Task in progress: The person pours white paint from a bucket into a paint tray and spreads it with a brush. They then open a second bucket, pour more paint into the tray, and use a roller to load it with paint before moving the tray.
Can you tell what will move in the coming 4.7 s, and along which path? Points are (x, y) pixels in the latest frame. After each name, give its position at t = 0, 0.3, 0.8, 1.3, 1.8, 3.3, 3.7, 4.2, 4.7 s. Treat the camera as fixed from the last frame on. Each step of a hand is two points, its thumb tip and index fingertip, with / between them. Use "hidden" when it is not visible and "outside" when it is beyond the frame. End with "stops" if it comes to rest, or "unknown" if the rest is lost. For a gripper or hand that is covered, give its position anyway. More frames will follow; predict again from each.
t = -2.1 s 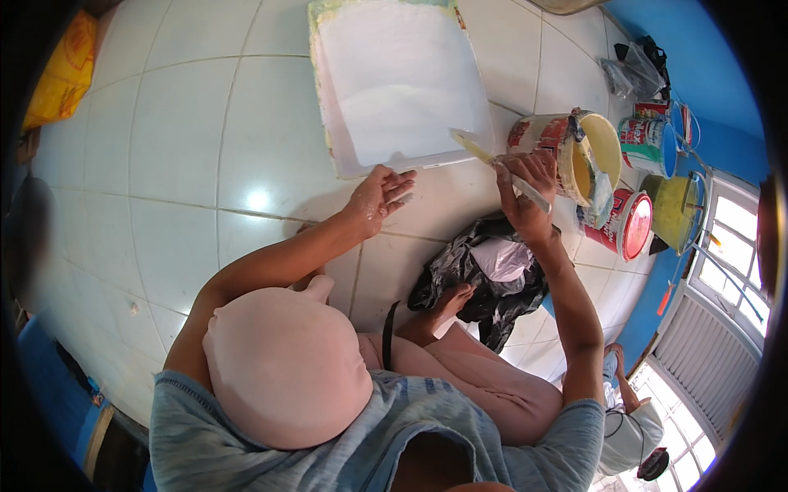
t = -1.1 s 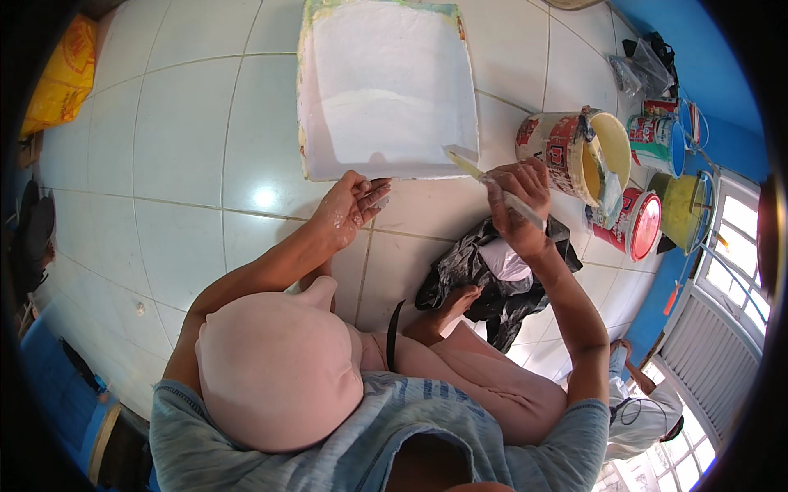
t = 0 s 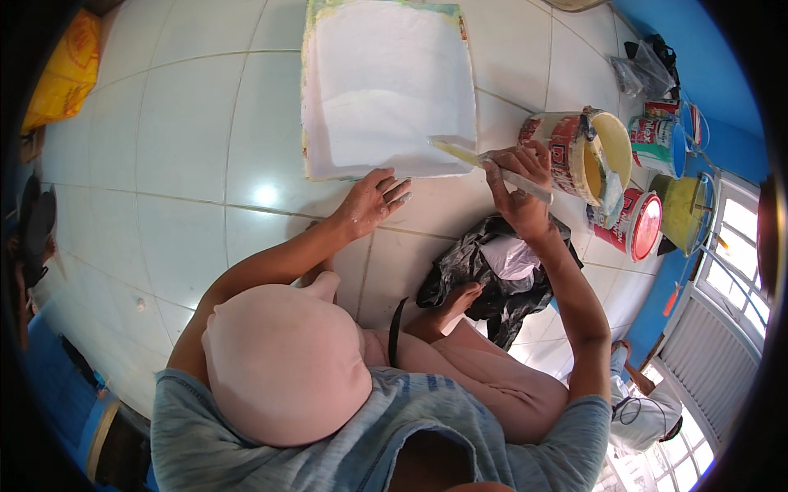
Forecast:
square paint tray: (389, 91) (387, 90) (382, 96) (379, 98) stops
flat yellowish stirring stick: (491, 169) (495, 170) (494, 178) (475, 162) (481, 199) (466, 174) (456, 142) (436, 121) (429, 123)
left hand: (389, 171)/(391, 176) (390, 165)/(395, 169) (377, 170)/(389, 170) (372, 174)/(385, 176) (370, 176)/(380, 182) (372, 182)/(382, 185) (369, 181)/(379, 187) (367, 182)/(376, 188) (369, 186)/(370, 191)
right hand: (488, 163)/(490, 162) (494, 166)/(496, 164) (498, 170)/(497, 172) (478, 165)/(476, 165) (472, 192)/(472, 186) (465, 169)/(465, 163) (463, 151)/(462, 141) (437, 137)/(436, 126) (435, 137)/(435, 128)

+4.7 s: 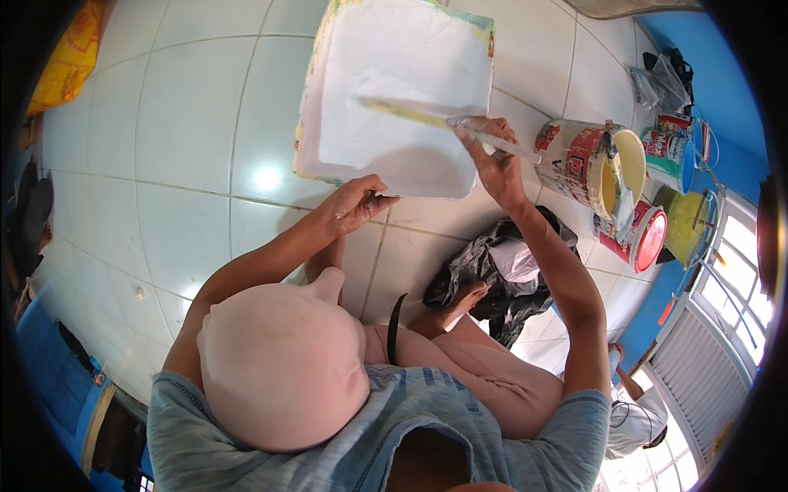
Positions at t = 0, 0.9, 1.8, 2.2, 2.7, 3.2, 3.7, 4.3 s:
square paint tray: (398, 98) (408, 86) (403, 86) (403, 85) (403, 84) (404, 86) (406, 86) (413, 90)
flat yellowish stirring stick: (453, 124) (491, 151) (467, 139) (480, 135) (506, 139) (501, 139) (502, 149) (532, 162)
left hand: (383, 183)/(384, 187) (392, 154)/(408, 155) (311, 87)/(315, 94) (311, 89)/(315, 98) (311, 90)/(315, 100) (310, 90)/(317, 101) (314, 98)/(323, 107) (327, 112)/(336, 118)
right hand: (458, 139)/(458, 130) (494, 156)/(494, 149) (469, 144)/(471, 135) (481, 143)/(481, 134) (501, 147)/(502, 136) (507, 145)/(505, 138) (510, 152)/(509, 146) (531, 161)/(531, 156)

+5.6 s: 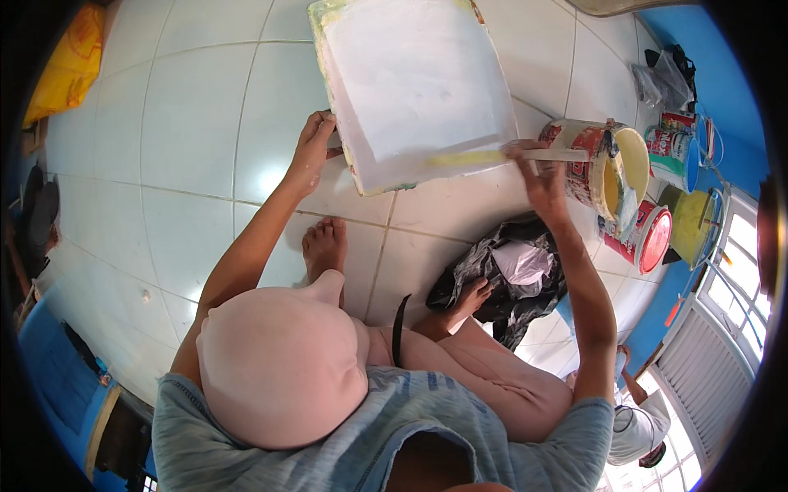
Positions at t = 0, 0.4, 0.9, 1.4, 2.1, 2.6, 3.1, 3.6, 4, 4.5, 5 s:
flat yellowish stirring stick: (511, 155) (512, 120) (500, 100) (551, 137) (492, 184) (525, 184) (534, 180) (508, 201) (534, 179) (531, 164) (493, 204)
left hand: (331, 115)/(339, 121) (335, 105)/(329, 98) (338, 92)/(329, 82) (337, 92)/(328, 84) (363, 157)/(357, 129) (375, 169)/(359, 137) (381, 173)/(366, 141) (380, 170)/(363, 137) stops
right hand: (510, 152)/(509, 146) (516, 126)/(514, 120) (505, 107)/(502, 104) (554, 140)/(552, 133) (487, 188)/(482, 173) (523, 185)/(522, 175) (527, 182)/(528, 173) (506, 204)/(502, 190) (529, 174)/(529, 166) (526, 164)/(526, 156) (492, 197)/(491, 187)

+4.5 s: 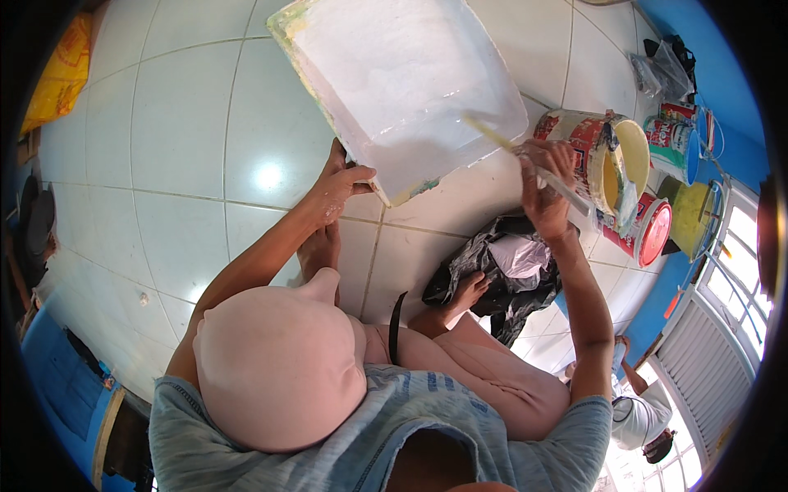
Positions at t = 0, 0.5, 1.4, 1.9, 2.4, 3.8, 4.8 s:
square paint tray: (399, 91) (401, 90) (400, 89) (404, 93) (409, 93) (414, 94) (420, 88)
flat yellowish stirring stick: (527, 162) (488, 203) (523, 168) (485, 196) (495, 214) (518, 177) (541, 159)
left hand: (373, 168)/(353, 133) (372, 168)/(352, 132) (374, 168)/(354, 131) (374, 168)/(357, 132) (378, 169)/(361, 134) (379, 170)/(367, 137) (374, 212)/(355, 234)
right hand: (521, 162)/(521, 153) (487, 196)/(486, 187) (514, 170)/(515, 158) (484, 199)/(480, 187) (493, 214)/(491, 202) (514, 180)/(515, 170) (514, 205)/(508, 190)

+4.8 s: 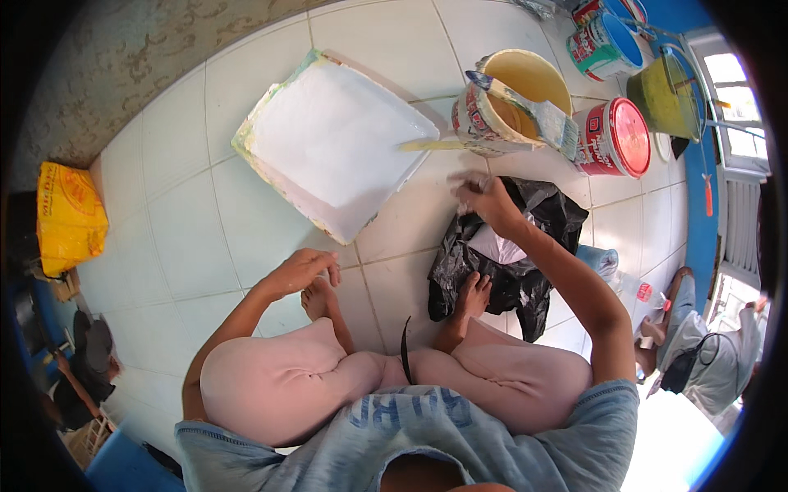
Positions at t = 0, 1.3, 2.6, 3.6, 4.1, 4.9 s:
red-labelled paint bucket: (609, 139) (598, 144) (593, 167) (598, 174) (595, 178) (604, 173)
red bucket lid: (630, 137) (620, 136) (600, 163) (601, 165) (604, 173) (614, 171)
left hand: (335, 255)/(333, 279) (497, 287)/(496, 278) (574, 204)/(576, 175) (586, 188)/(586, 155) (593, 149)/(580, 126) (589, 212)/(576, 131)
right hand: (455, 196)/(450, 186) (642, 161)/(644, 169) (608, 118)/(602, 115) (607, 126)/(607, 123) (603, 115)/(603, 111) (620, 206)/(626, 201)

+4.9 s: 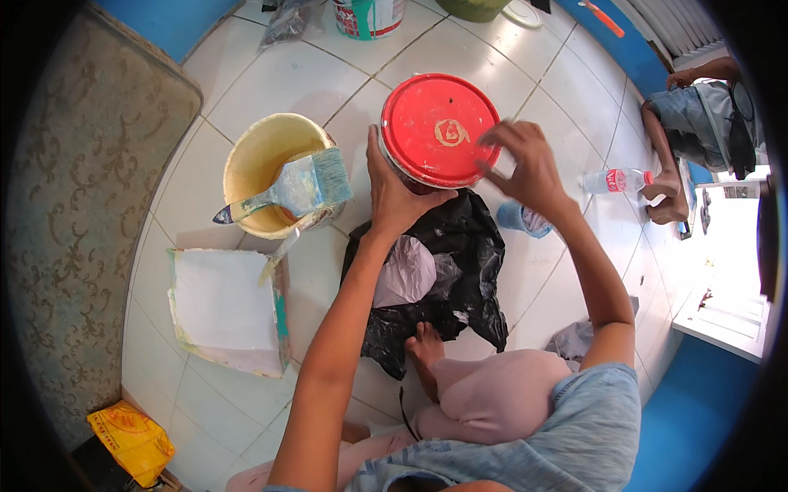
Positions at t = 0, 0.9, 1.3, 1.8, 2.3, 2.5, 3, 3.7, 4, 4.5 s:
red-labelled paint bucket: (433, 143) (433, 139) (434, 137) (437, 135) (439, 135) (439, 135) (435, 135) (442, 140) (441, 230) (306, 365)
red bucket lid: (441, 129) (442, 127) (444, 123) (495, 56) (520, 139) (517, 147) (508, 170) (508, 170) hidden hidden
left hand: (454, 194)/(369, 131) (444, 186)/(444, 188) (448, 180)/(442, 182) (423, 186)/(420, 184) (381, 247)/(382, 241) (368, 257)/(370, 251) (372, 260)/(373, 254) (396, 260)/(395, 246) (397, 260)/(394, 224) (337, 323)/(362, 293)
right hand: (483, 158)/(487, 143) (459, 185)/(455, 175) (455, 184)/(445, 173) (549, 68)/(541, 37) (552, 132)/(542, 132) (545, 143)/(535, 144) (501, 120)/(498, 118) (531, 103)/(534, 94) (606, 144)/(609, 139) (377, 326)/(383, 313)

